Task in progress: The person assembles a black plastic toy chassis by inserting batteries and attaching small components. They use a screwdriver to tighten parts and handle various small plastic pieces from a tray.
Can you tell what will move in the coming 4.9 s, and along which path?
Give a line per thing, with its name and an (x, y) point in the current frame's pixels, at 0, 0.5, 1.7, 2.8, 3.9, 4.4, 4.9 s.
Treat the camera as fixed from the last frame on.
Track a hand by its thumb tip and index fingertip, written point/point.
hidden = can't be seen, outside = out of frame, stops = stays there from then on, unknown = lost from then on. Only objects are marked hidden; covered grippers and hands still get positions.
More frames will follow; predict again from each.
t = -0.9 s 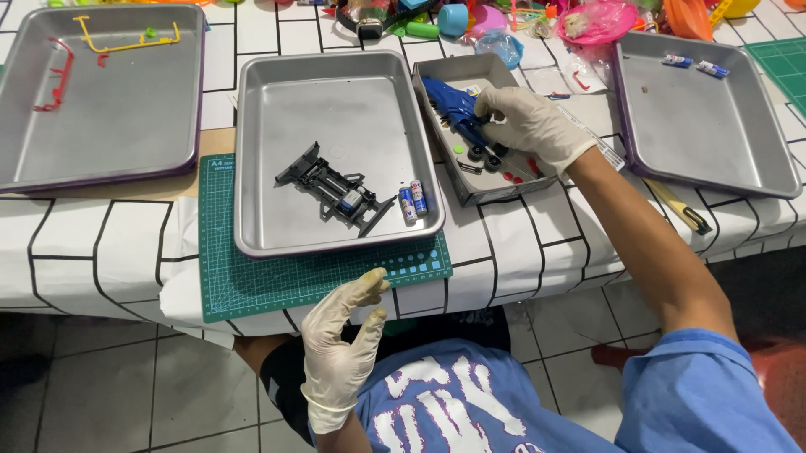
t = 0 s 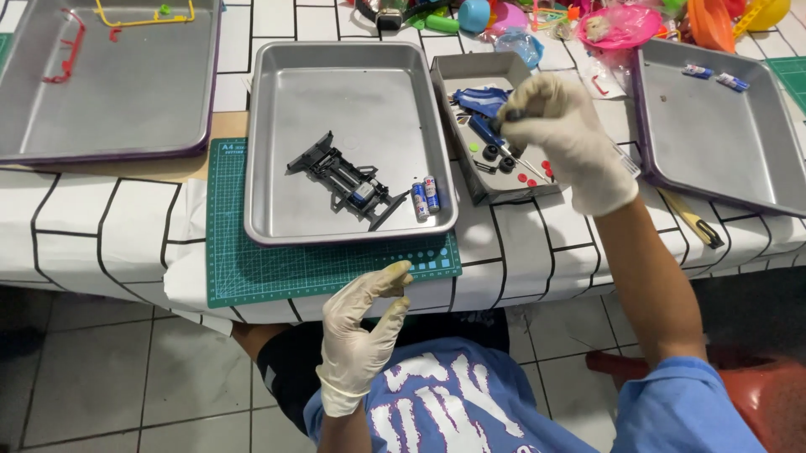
small black toy wheel: (513, 115) (419, 291) (411, 310) (430, 289) (419, 305) (526, 181) (516, 148)
left hand: (409, 297)/(402, 263) (404, 283)/(390, 257) (412, 322)/(389, 296) (432, 311)/(410, 282) (418, 314)/(411, 301) (416, 300)/(404, 263) (370, 315)/(342, 249)
right hand: (501, 133)/(515, 116) (408, 297)/(411, 287) (411, 317)/(413, 291) (427, 300)/(432, 279) (423, 305)/(422, 296) (527, 188)/(527, 175) (528, 140)/(509, 122)

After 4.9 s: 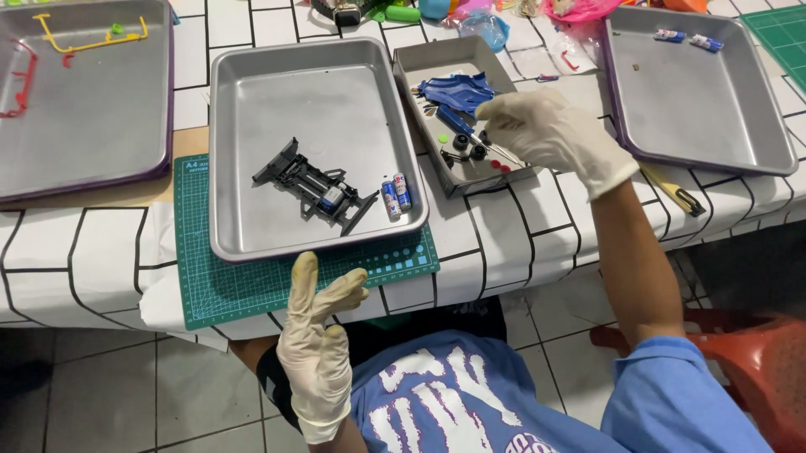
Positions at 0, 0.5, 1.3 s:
small black toy wheel: (485, 137) (488, 131) (493, 122)
left hand: (338, 327)/(309, 261) (311, 334)/(289, 275) (415, 82)/(411, 93)
right hand: (493, 129)/(473, 112) (463, 142)/(467, 131) (459, 105)/(461, 74)

